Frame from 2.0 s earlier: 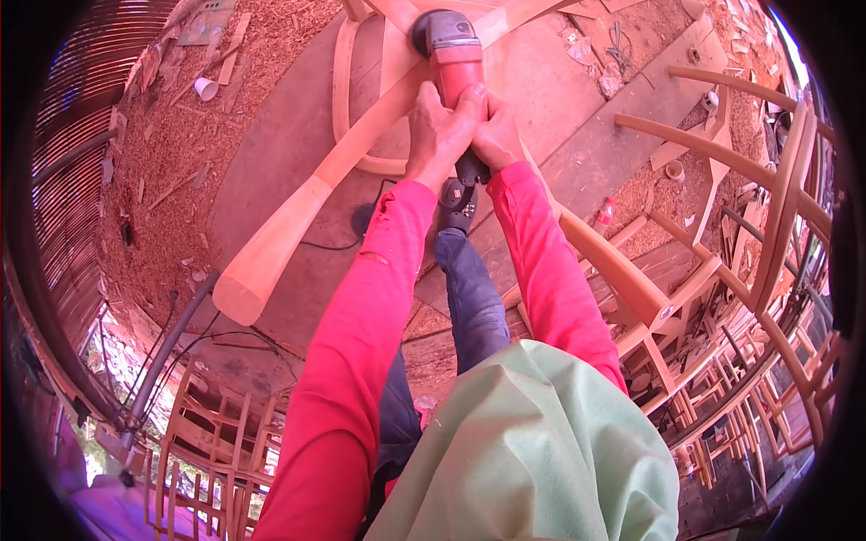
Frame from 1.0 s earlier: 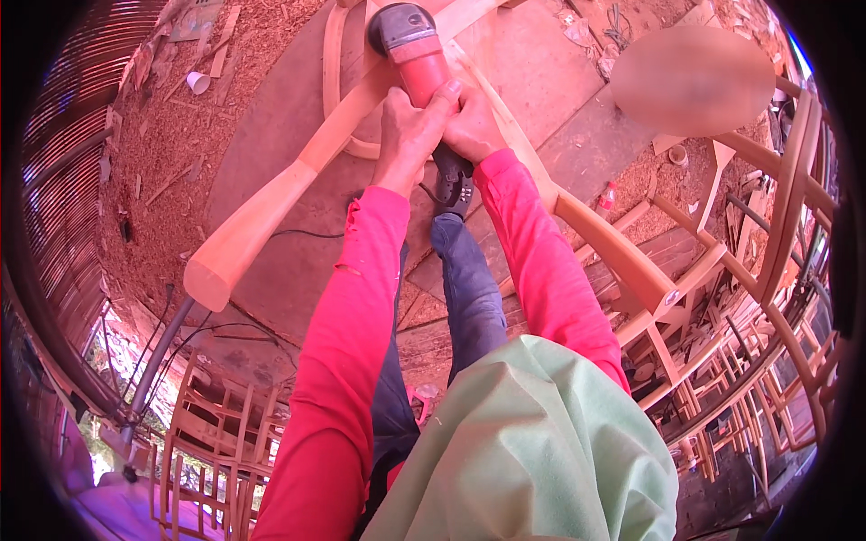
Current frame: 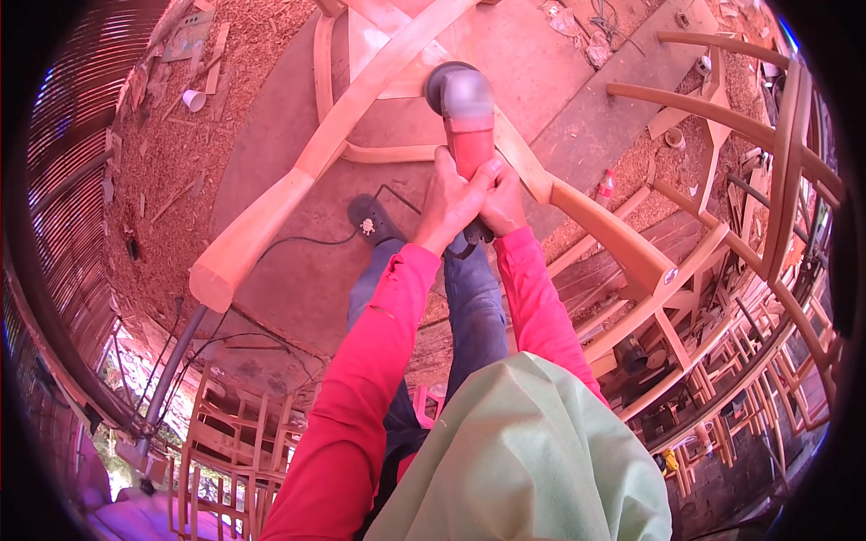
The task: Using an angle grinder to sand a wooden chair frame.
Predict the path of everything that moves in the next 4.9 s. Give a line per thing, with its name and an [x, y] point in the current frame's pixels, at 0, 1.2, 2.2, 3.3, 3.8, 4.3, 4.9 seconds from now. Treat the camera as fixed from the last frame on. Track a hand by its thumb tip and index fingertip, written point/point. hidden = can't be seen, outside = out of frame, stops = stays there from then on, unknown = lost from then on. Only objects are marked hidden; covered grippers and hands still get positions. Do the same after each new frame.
red angle grinder: [471, 141] [456, 125] [462, 131] [401, 148] [468, 114] [560, 166] [670, 289]
left hand: [493, 164]/[464, 164] [475, 148]/[448, 147] [483, 150]/[452, 151] [334, 273]/[308, 226] [251, 240]/[217, 226] [269, 245]/[233, 226] [281, 240]/[245, 219]
right hand: [456, 176]/[466, 158] [436, 160]/[453, 151] [442, 160]/[457, 152] [384, 190]/[408, 166] [435, 146]/[448, 135] [511, 210]/[517, 193] [625, 339]/[599, 302]

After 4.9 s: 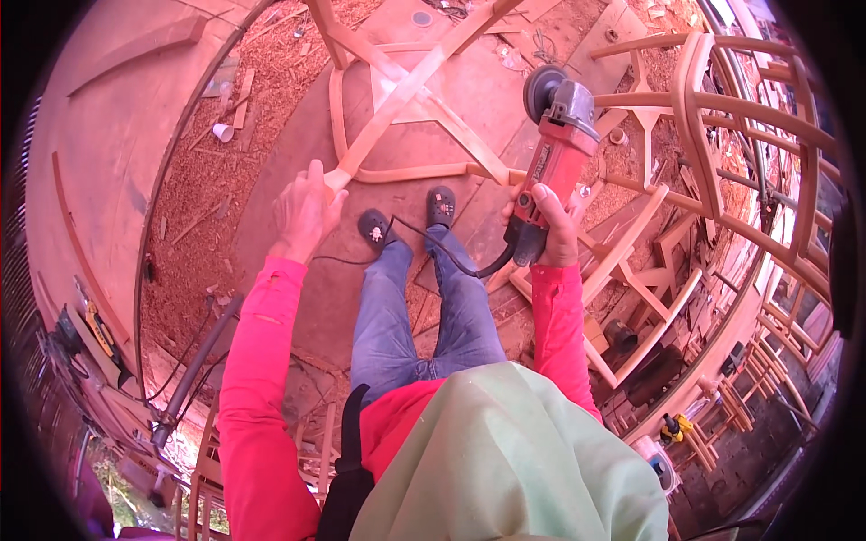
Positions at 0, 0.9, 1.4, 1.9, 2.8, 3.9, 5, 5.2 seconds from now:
red angle grinder: [555, 162] [559, 145] [562, 147] [566, 154] [670, 192] [649, 243] [438, 99] [454, 86]
wooden chair frame with X-shaped brace: [407, 88] [407, 85] [407, 85] [407, 85] [377, 100] [366, 101] [350, 117] [350, 117]
left hand: [341, 197]/[320, 182] [422, 112]/[420, 84] [394, 118]/[395, 94] [408, 158]/[406, 145] [261, 197]/[254, 175] [236, 182]/[230, 157] [448, 101]/[442, 103] [463, 86]/[455, 88]
right hand: [538, 186]/[526, 184] [549, 162]/[535, 162] [550, 166]/[539, 164] [551, 171]/[539, 170] [681, 213]/[637, 188] [628, 249]/[624, 248] [433, 119]/[445, 119] [447, 101]/[458, 105]

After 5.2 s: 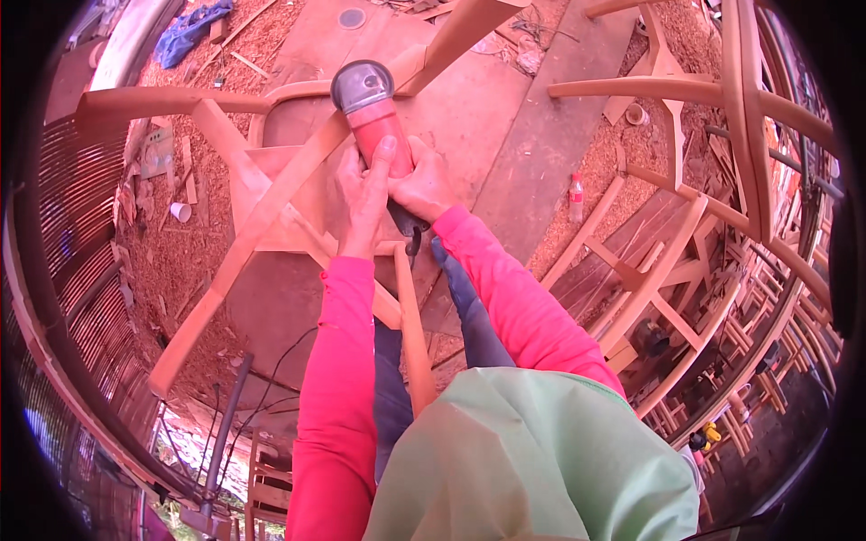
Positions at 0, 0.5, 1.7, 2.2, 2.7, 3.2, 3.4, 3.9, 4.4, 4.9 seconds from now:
red angle grinder: [380, 138] [397, 114] [397, 94] [404, 89] [403, 100] [375, 151] [356, 165] [390, 140] [418, 118] [384, 149]
left hand: [388, 140]/[383, 137] [407, 114]/[399, 115] [411, 95]/[403, 95] [417, 88]/[409, 89] [418, 102]/[407, 105] [388, 156]/[380, 151] [367, 170]/[362, 162] [405, 145]/[395, 144] [433, 121]/[416, 123] [398, 153]/[389, 153]
right hand: [372, 168]/[396, 159] [385, 145]/[399, 133] [387, 122]/[401, 116] [390, 115]/[405, 113] [390, 128]/[403, 125] [371, 184]/[392, 173] [355, 199]/[378, 186] [385, 174]/[404, 163] [406, 152]/[416, 136] [380, 185]/[399, 171]

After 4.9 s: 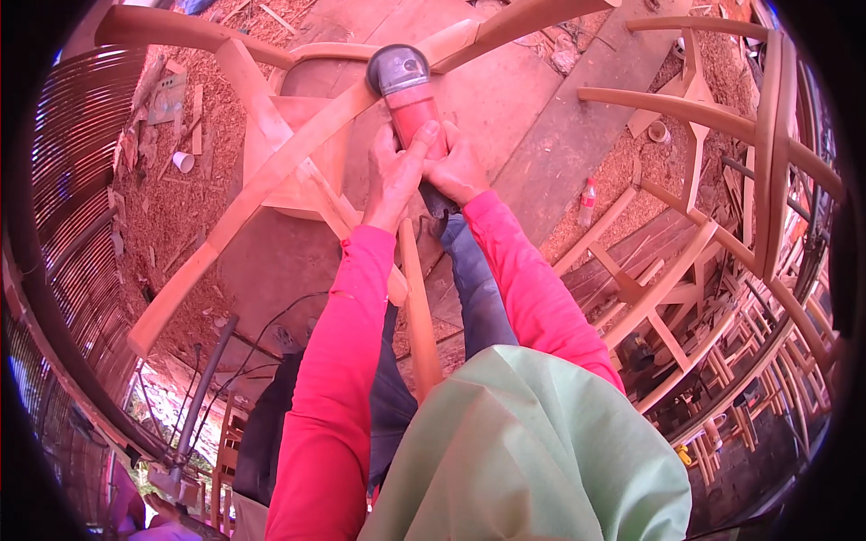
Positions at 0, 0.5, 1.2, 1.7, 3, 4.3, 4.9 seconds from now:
red angle grinder: [415, 118] [363, 165] [445, 105] [447, 101] [464, 210] outside outside
left hand: [432, 124]/[419, 123] [375, 168]/[369, 162] [462, 111]/[444, 110] [466, 108]/[444, 109] [412, 416]/[408, 383] outside outside
right hand: [406, 154]/[426, 143] [368, 201]/[386, 178] [434, 140]/[446, 123] [437, 136]/[448, 118] [448, 258]/[467, 226] [578, 531]/[561, 510] outside

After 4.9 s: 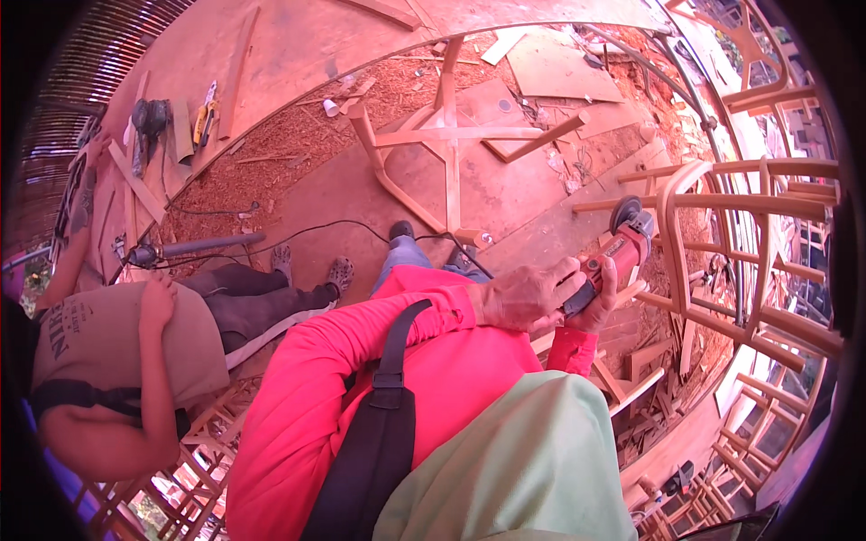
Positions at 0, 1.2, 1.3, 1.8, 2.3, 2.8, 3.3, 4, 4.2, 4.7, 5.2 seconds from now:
red angle grinder: [616, 257] [476, 134] [425, 102] [278, 34] [268, 51] stops
wooden chair frame with X-shaped brace: [451, 134] [451, 134] [451, 134] [451, 134] [451, 134] [451, 134] [458, 138] [444, 133] [450, 134] [499, 163] [514, 164]
left hand: [559, 316]/[581, 280] [468, 204]/[479, 181] [426, 166]/[432, 146] [287, 61]/[262, 59] [278, 80]/[254, 74] [345, 118]/[347, 98] [359, 137]/[359, 107] [341, 122]/[334, 109] [350, 123]/[343, 107] [428, 169]/[415, 152] [485, 172]/[480, 149]
right hand: [612, 262]/[597, 257] [470, 167]/[442, 161] [427, 135]/[413, 123] [510, 320]/[508, 326] [493, 325]/[495, 332] [610, 234]/[570, 167] [473, 274]/[489, 279] [428, 266]/[450, 270] [424, 281]/[438, 284] [440, 275]/[452, 274] [421, 189]/[458, 195]

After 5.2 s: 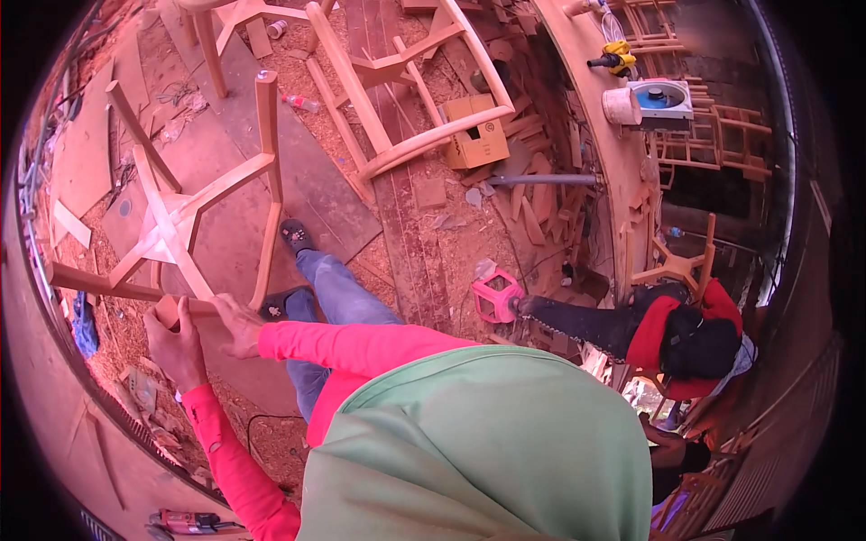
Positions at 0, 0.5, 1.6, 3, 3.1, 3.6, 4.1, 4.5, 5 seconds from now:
wooden chair frame with X-shaped brace: [168, 225] [180, 191] [171, 181] [162, 182] [162, 183] [155, 180] [154, 182] [163, 183] [156, 198]
left hand: [179, 299]/[159, 309] [190, 210]/[171, 216] [222, 309]/[219, 305] [180, 230]/[162, 214] [187, 218]/[172, 199] [266, 210]/[237, 207] [249, 189]/[226, 189] [178, 183]/[172, 188] [129, 225]/[135, 228]
right hand: [222, 344]/[214, 299] [196, 251]/[200, 222] [200, 198]/[208, 163] [212, 193]/[207, 169] [212, 192]/[206, 168] [182, 187]/[188, 150] [108, 182]/[117, 151] [207, 112]/[216, 87] [283, 172]/[278, 188]

